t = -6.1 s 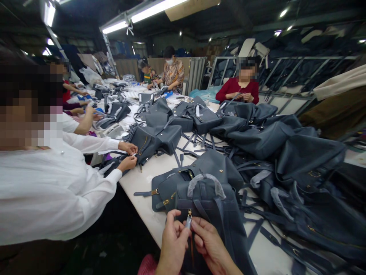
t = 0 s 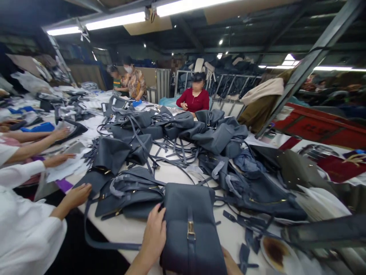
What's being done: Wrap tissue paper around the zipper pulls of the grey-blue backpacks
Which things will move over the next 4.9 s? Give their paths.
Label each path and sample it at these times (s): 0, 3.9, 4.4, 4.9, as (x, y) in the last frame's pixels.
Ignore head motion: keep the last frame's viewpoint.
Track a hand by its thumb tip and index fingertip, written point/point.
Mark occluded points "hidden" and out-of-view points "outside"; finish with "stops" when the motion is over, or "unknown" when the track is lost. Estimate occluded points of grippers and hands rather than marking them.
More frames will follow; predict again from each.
grey-blue backpack: (190, 228) hidden hidden (192, 248)
left hand: (164, 222)/(166, 210) (85, 197)/(89, 199) unknown

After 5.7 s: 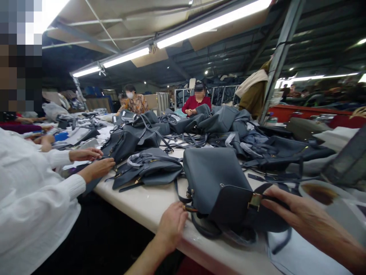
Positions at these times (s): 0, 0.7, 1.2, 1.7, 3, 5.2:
grey-blue backpack: (223, 189) (219, 189) (215, 189) (216, 206) stops
left hand: (187, 213)/(193, 213) (197, 254)/(202, 249) (217, 219)/(216, 190) (219, 205)/(213, 217) (216, 210)/(210, 218) (205, 207)/(209, 199)
right hand: (264, 202)/(263, 205) (268, 208)/(265, 211) (249, 215)/(251, 226) (232, 227)/(229, 228) (213, 252)/(211, 260) (237, 218)/(236, 216)

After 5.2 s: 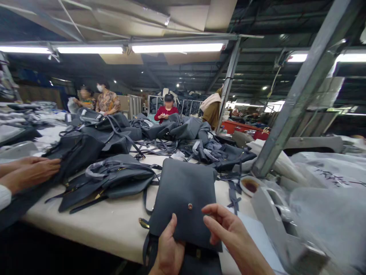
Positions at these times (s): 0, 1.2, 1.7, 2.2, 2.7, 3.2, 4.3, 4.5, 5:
grey-blue backpack: (184, 210) (185, 219) (187, 223) (186, 217) (187, 217) stops
left hand: (176, 212)/(179, 203) (174, 248)/(186, 232) (133, 237)/(135, 231) (140, 222)/(138, 212) (138, 229)/(138, 231) (138, 232)/(140, 232) (137, 235)/(141, 235) (138, 232)/(137, 237) (139, 232)/(135, 241)

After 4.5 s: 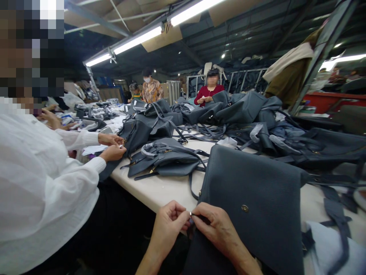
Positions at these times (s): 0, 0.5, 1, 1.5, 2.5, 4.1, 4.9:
grey-blue backpack: (250, 214) (250, 214) (251, 214) (249, 214) (251, 214) (245, 177) (166, 150)
left hand: (189, 213)/(187, 216) (190, 212)/(186, 219) (191, 210)/(186, 217) (187, 211)/(189, 209) (186, 214)/(190, 223) (214, 180)/(219, 167) (209, 158)/(210, 152)
right hand: (193, 217)/(195, 225) (193, 219)/(193, 226) (194, 217)/(196, 226) (193, 213)/(195, 224) (194, 209)/(197, 222) unknown

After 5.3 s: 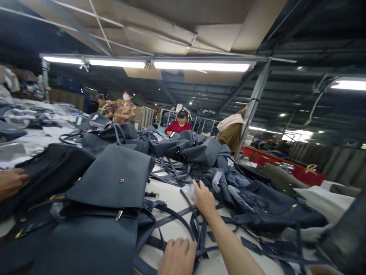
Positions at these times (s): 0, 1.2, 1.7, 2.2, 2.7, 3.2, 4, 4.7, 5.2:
grey-blue backpack: (263, 205) (263, 205) (263, 205) (263, 205) (274, 208) (264, 201) (210, 267) outside (210, 268)
crumpled scrap of tissue paper: (189, 191) (194, 252) hidden hidden hidden hidden hidden hidden hidden
white tissue paper sheet: hidden hidden hidden hidden hidden outside outside outside (304, 235)
left hand: (193, 274)/(196, 247) (194, 254)/(194, 265) (178, 226)/(182, 236) (178, 226)/(174, 228) (181, 228)/(178, 232) (181, 229)/(178, 232) outside outside outside
right hand: (196, 196)/(194, 185) outside/(193, 260) (201, 237)/(195, 229) (263, 169)/(267, 160) (244, 201)/(242, 200) (301, 147)/(300, 160) (284, 193)/(268, 196) outside (347, 241)/(337, 243)

